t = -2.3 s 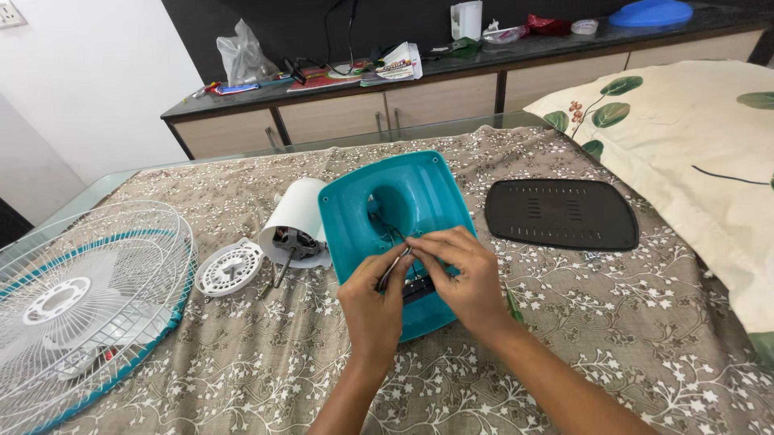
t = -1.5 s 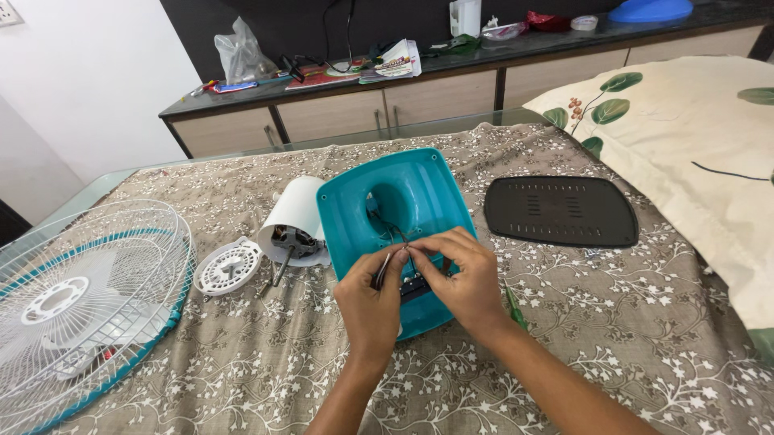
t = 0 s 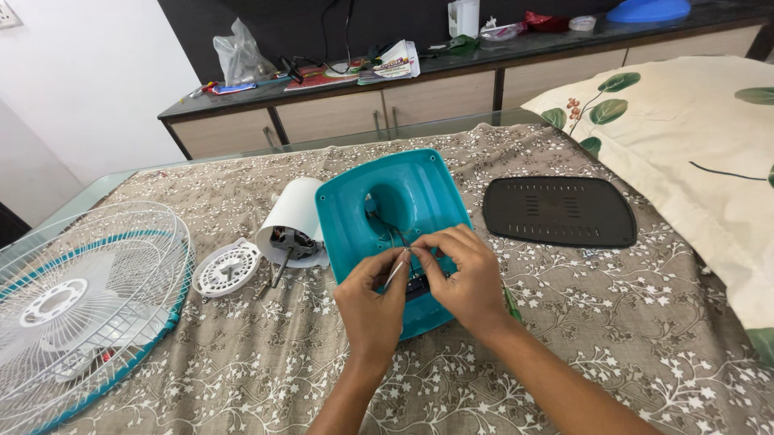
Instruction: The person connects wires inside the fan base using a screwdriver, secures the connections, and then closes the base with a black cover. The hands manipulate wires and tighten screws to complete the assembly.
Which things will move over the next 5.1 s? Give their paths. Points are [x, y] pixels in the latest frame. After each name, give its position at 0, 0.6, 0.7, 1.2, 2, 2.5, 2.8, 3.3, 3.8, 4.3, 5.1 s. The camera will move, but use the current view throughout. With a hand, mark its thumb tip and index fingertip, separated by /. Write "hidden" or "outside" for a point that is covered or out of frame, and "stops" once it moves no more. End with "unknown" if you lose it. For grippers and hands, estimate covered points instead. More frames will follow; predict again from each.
left hand: [406, 257]/[403, 248] [405, 258]/[400, 247] [404, 258]/[399, 246] [405, 263]/[404, 251] [410, 277]/[417, 259] [405, 267]/[407, 253] [405, 268]/[407, 253] [401, 268]/[407, 254] [417, 284]/[426, 260] [404, 264]/[407, 252] [404, 279]/[413, 259]
right hand: [415, 252]/[419, 247] [415, 258]/[416, 250] [416, 259]/[416, 250] [421, 262]/[422, 246] [429, 255]/[428, 262] [423, 265]/[429, 255] [432, 264]/[417, 248] [428, 262]/[419, 249] [436, 250]/[439, 262] [427, 256]/[422, 244] [428, 269]/[425, 262]

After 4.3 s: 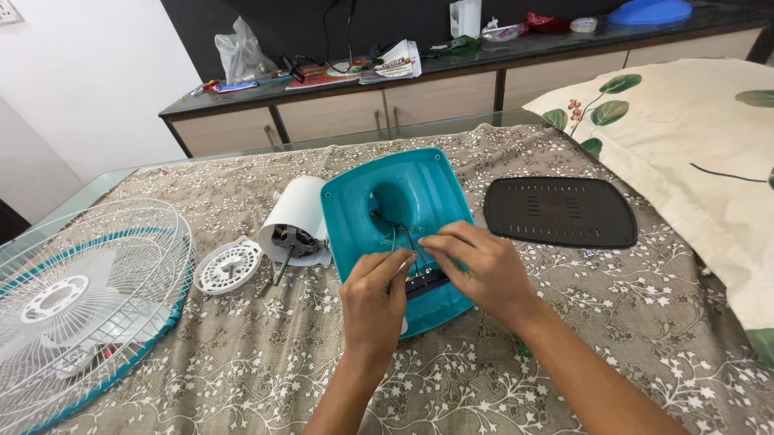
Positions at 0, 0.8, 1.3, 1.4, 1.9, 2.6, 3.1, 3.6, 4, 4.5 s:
left hand: [406, 262]/[409, 251] [406, 278]/[416, 257] [402, 264]/[406, 252] [404, 262]/[406, 252] [405, 262]/[406, 251] [406, 273]/[413, 258] [405, 263]/[407, 254] [409, 266]/[409, 259] [405, 282]/[412, 260] [407, 277]/[417, 262]
right hand: [430, 255]/[424, 243] [430, 268]/[427, 261] [424, 258]/[428, 249] [427, 255]/[425, 245] [425, 263]/[416, 249] [423, 263]/[422, 258] [421, 263]/[421, 248] [435, 264]/[423, 250] [428, 268]/[429, 260] [428, 264]/[432, 262]

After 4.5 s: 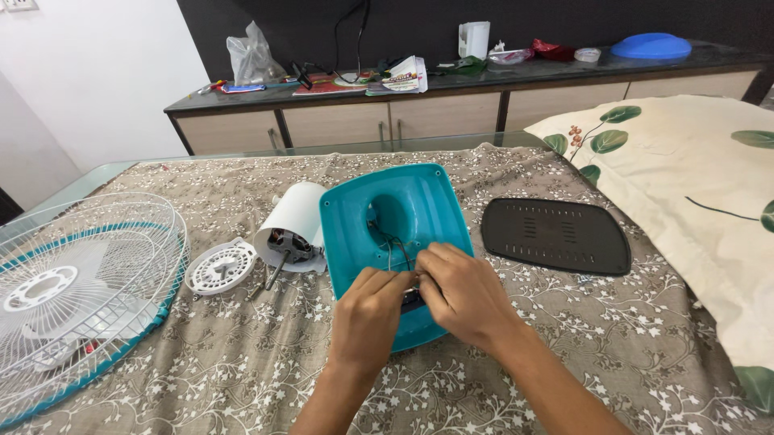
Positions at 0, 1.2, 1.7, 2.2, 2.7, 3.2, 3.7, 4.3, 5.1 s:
white cylindrical capacitor with wire leads: hidden [392, 336] [373, 321] hidden hidden hidden hidden hidden hidden
thin dark fan wires: [391, 239] [388, 240] [382, 240] [388, 239] [384, 237] [384, 237] [384, 238] [370, 232] [388, 232]
left hand: [401, 289]/[412, 274] [398, 279]/[404, 264] [373, 253]/[370, 245] [391, 266]/[387, 255] [386, 271]/[382, 246] [371, 268]/[360, 236] [375, 258]/[365, 244] [369, 260]/[365, 243] [383, 241]/[387, 224]
right hand: [423, 277]/[427, 275] [425, 269]/[426, 254] [459, 256]/[463, 238] [441, 263]/[445, 248] [438, 265]/[443, 250] [436, 264]/[440, 250] [420, 261]/[427, 248] [378, 251]/[376, 244] [397, 235]/[400, 227]

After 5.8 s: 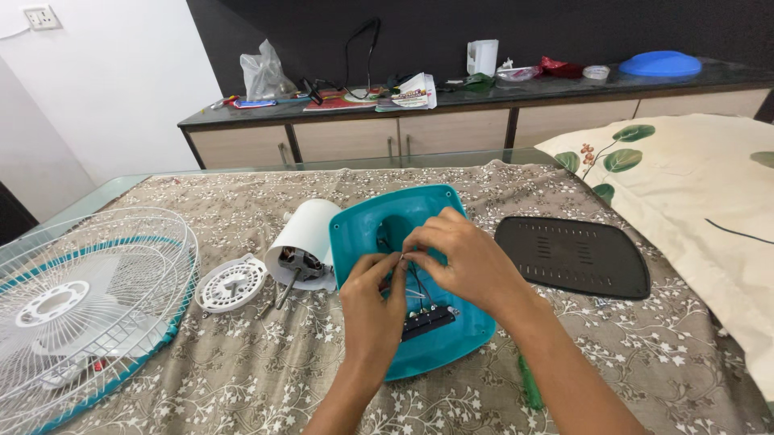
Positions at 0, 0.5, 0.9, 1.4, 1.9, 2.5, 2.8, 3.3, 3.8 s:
left hand: [403, 262]/[401, 251] [401, 266]/[397, 254] [401, 272]/[398, 262] stops
right hand: [409, 261]/[411, 251] [404, 264]/[404, 253] [408, 258]/[411, 255] [415, 258]/[413, 244] [405, 262]/[409, 256] [410, 264]/[410, 267] [422, 266]/[411, 251] stops

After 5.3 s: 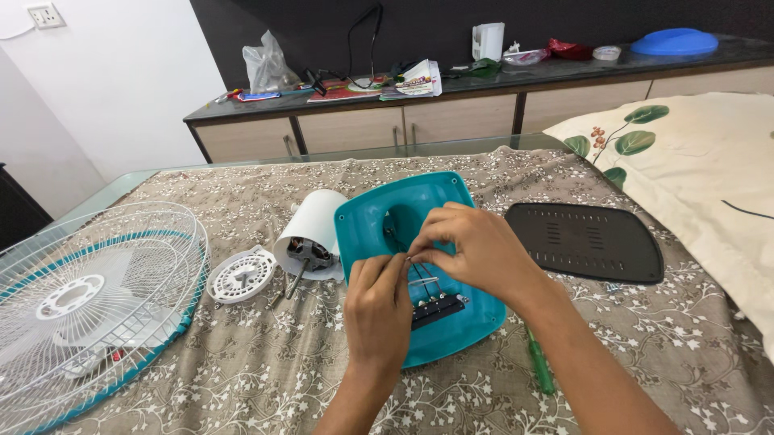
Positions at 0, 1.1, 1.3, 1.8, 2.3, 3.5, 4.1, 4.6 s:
white cylindrical capacitor with wire leads: hidden hidden hidden hidden hidden [399, 293] [384, 285] [384, 286]
left hand: [405, 266]/[403, 253] [404, 266]/[402, 256] [405, 266]/[403, 255] [405, 266]/[401, 254] [408, 261]/[406, 252] [419, 293]/[375, 261] [391, 282]/[375, 272] [392, 281]/[372, 278]
right hand: [418, 263]/[420, 253] [414, 256]/[416, 257] [428, 259]/[432, 243] [418, 260]/[419, 250] [435, 254]/[436, 245] [410, 262]/[419, 255] [420, 233]/[423, 212] [449, 234]/[453, 225]

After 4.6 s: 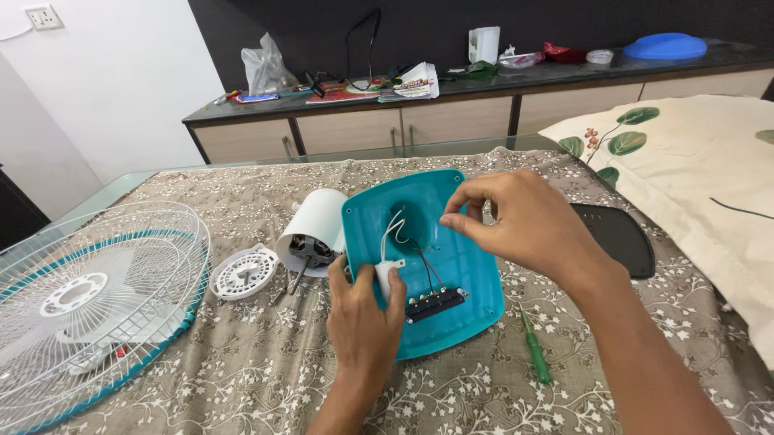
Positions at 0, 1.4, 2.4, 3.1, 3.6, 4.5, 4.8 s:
small metal screw: hidden hidden [499, 269] [404, 259] stops
right hand: [450, 226]/[453, 218] [656, 301]/[647, 289] [507, 280]/[497, 268] [414, 259]/[405, 255] [404, 263]/[403, 257] [402, 263]/[401, 262] [410, 246]/[402, 249]

